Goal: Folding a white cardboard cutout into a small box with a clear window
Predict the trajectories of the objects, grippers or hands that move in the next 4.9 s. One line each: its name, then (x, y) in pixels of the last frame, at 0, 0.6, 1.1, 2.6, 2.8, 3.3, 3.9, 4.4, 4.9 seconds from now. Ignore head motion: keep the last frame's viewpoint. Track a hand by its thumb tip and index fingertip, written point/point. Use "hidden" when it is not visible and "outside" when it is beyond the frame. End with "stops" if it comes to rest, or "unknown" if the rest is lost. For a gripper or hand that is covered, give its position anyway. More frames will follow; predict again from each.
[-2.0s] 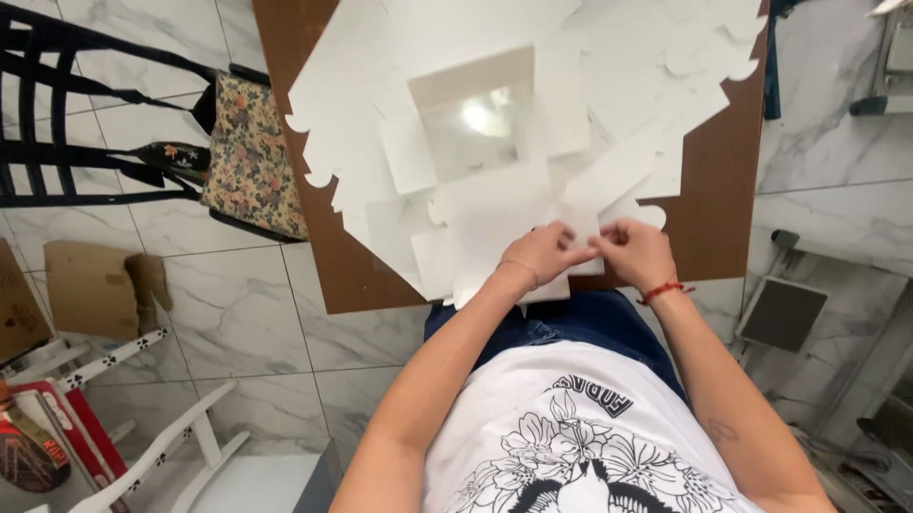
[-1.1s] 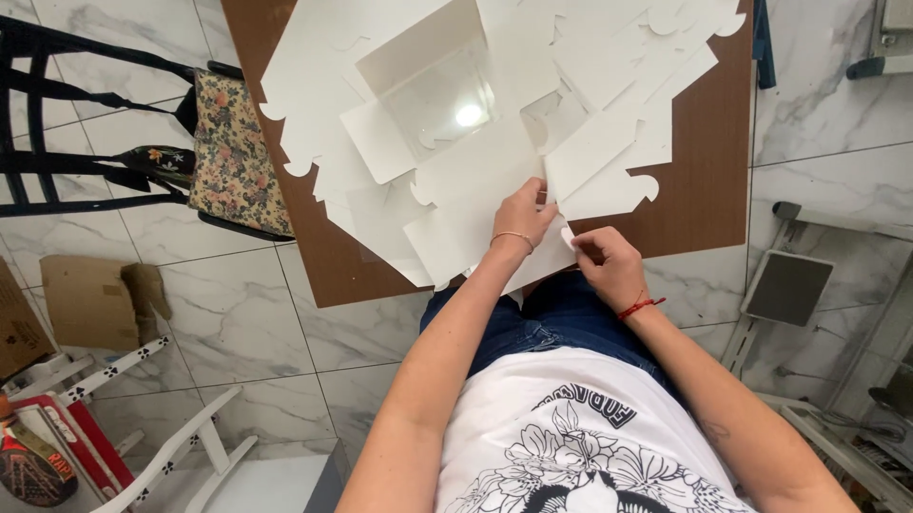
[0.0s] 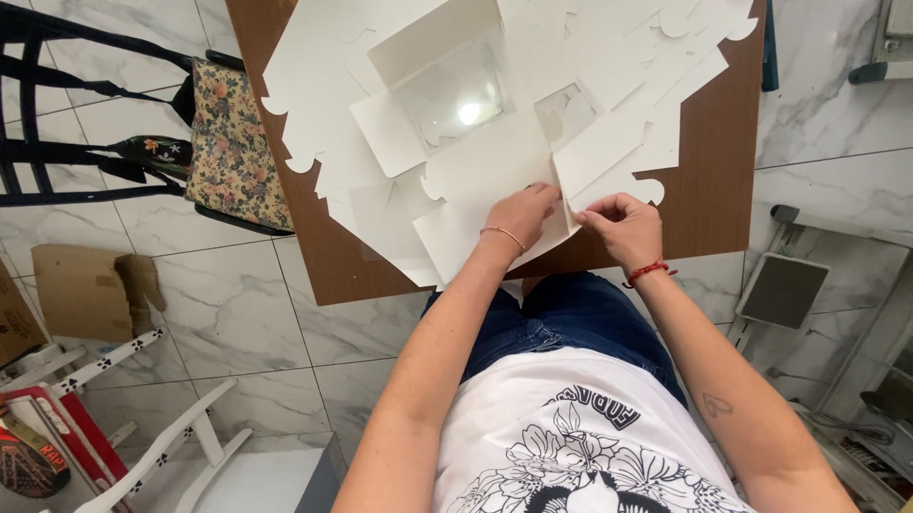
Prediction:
white cardboard window box: (474, 154) (471, 153) (470, 154) (475, 145) (476, 142) (469, 139) (455, 161) (474, 190) (483, 213)
left hand: (553, 211)/(557, 202) (510, 205)/(537, 183) (458, 245)/(454, 250) (505, 232)/(511, 227) (509, 235)/(515, 229) (493, 240)/(499, 240) (542, 202)/(526, 196) (536, 235)/(535, 220) (537, 231)/(535, 240)
right hand: (581, 214)/(591, 209) (571, 209)/(587, 191) (476, 279)/(486, 271) (526, 258)/(533, 258) (531, 255)/(537, 248) (512, 251)/(521, 239) (536, 144)/(533, 152) (524, 204)/(539, 183) (544, 226)/(552, 208)

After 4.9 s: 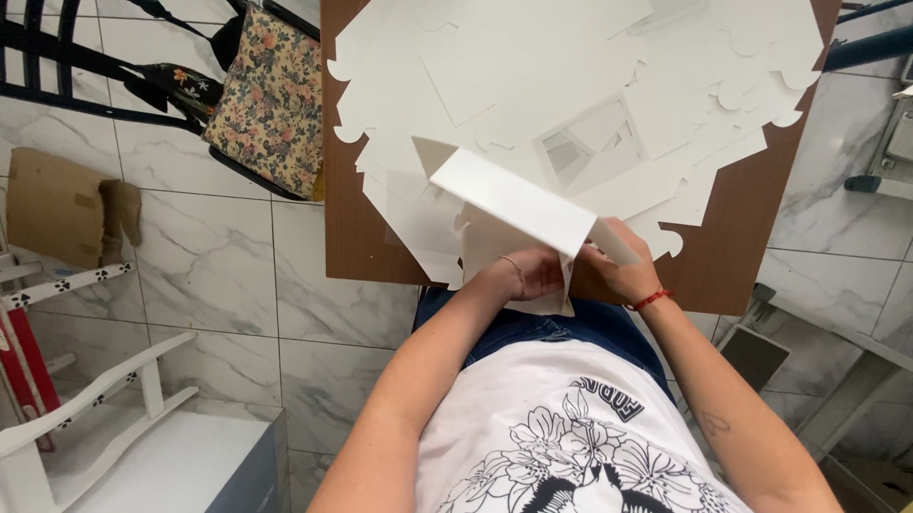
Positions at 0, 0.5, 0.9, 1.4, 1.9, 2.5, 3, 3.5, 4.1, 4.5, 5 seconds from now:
white cardboard window box: (519, 222) (549, 253) (549, 268) (541, 268) (531, 255) (516, 241) (511, 226) (515, 226) (517, 236) stops
left hand: (567, 251)/(563, 259) (573, 263)/(572, 262) (567, 262)/(562, 258) (567, 260)/(561, 255) (553, 267)/(546, 261) (445, 259)/(449, 255) (441, 246)/(435, 240) (444, 243)/(441, 241) (440, 262)/(444, 262) (435, 237)/(434, 243) (450, 222)/(445, 216)
right hand: (576, 248)/(586, 232) (588, 267)/(597, 244) (593, 274)/(597, 244) (587, 292)/(591, 282) (600, 286)/(598, 283) (486, 237)/(466, 222) (474, 200)/(463, 198) (483, 201)/(482, 209) (480, 223)/(480, 229) (495, 196)/(500, 204) (478, 203)/(473, 201)

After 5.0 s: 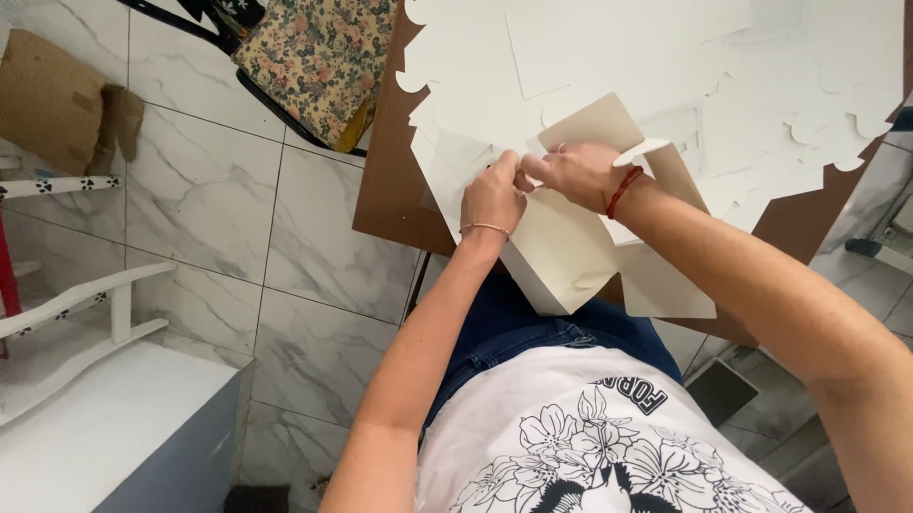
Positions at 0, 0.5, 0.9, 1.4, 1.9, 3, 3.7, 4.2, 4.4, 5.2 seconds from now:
white cardboard window box: (592, 221) (593, 215) (593, 213) (605, 219) (600, 201) (655, 221) (647, 240) (639, 239) (636, 234) (622, 172)
left hand: (518, 194)/(517, 186) (514, 187)/(516, 164) (516, 186)/(520, 165) (522, 187)/(523, 162) (530, 183)/(525, 162) (615, 176)/(612, 184) (637, 185)/(624, 211) (637, 184)/(638, 188) (613, 182)/(620, 179) (707, 249)/(702, 200)
right hand: (548, 180)/(545, 177) (542, 174)/(548, 183) (536, 178)/(542, 184) (538, 217)/(557, 217) (537, 199)/(548, 200) (749, 133)/(733, 139) (684, 187)/(686, 188) (674, 185)/(674, 185) (653, 195)/(659, 177) (732, 202)/(735, 185)

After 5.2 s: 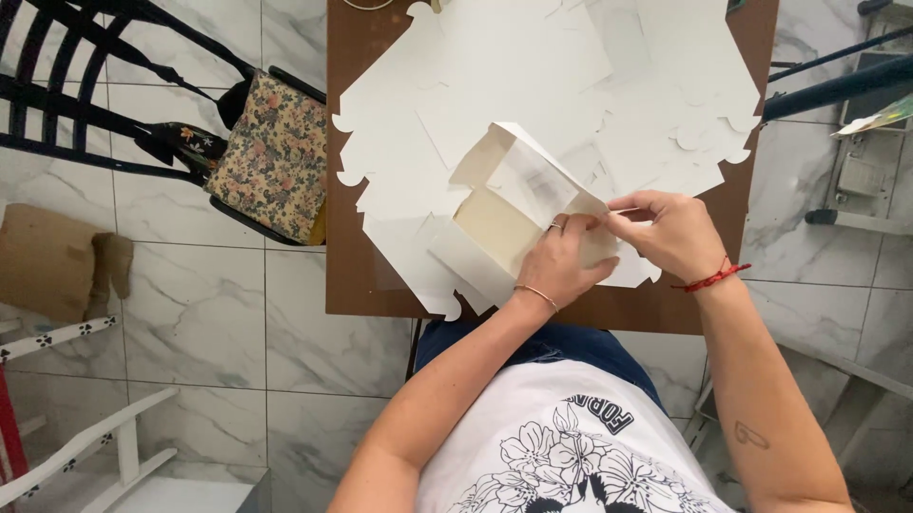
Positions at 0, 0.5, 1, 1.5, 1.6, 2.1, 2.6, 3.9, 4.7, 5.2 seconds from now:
white cardboard window box: (521, 217) (517, 216) (516, 216) (516, 221) (516, 219) (523, 228) (513, 223) (521, 235) (531, 245) (521, 254)
left hand: (611, 263)/(593, 223) (574, 235)/(580, 227) (576, 234)/(580, 222) (575, 232)/(573, 221) (575, 241)/(574, 224) (572, 240)/(575, 227) (564, 247)/(560, 246) (517, 247)/(520, 249) (564, 281)/(558, 276) (481, 316)/(478, 291)
right hand: (608, 221)/(609, 206) (586, 223)/(596, 198) (584, 228)/(587, 203) (576, 238)/(589, 202) (572, 241)/(593, 198) (584, 242)/(583, 235) (575, 243)/(590, 215) (598, 226)/(605, 239) (598, 226)/(603, 239) (583, 279)/(574, 235)

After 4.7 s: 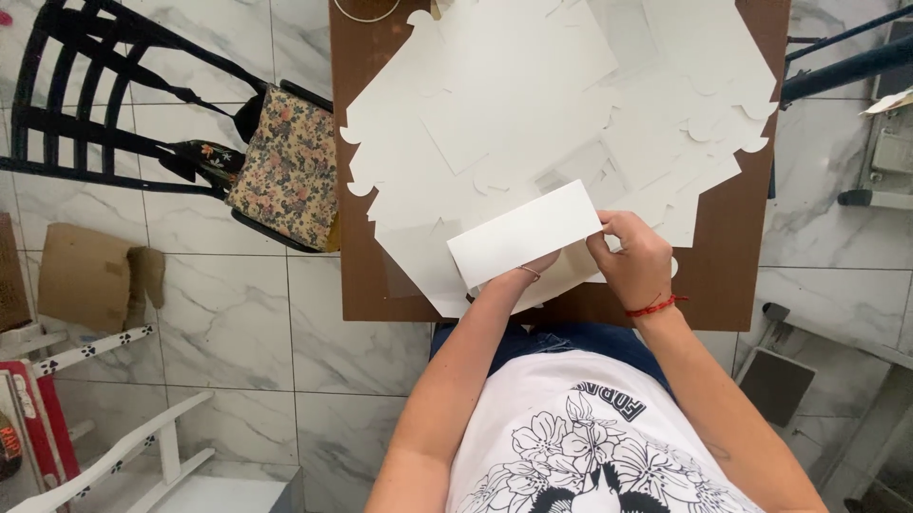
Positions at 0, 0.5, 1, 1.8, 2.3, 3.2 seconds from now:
white cardboard window box: (528, 245) (520, 254) (501, 261) (502, 259) (501, 254) (504, 251)
left hand: (562, 280)/(558, 274) (483, 317)/(480, 291) (432, 262)/(431, 266) (457, 275)/(444, 275) (453, 277)/(445, 265) (472, 283)/(441, 244)
right hand: (594, 223)/(599, 237) (582, 277)/(568, 234) (566, 290)/(548, 268) (558, 292)/(536, 274) (557, 294)/(534, 281) (545, 289)/(542, 264)

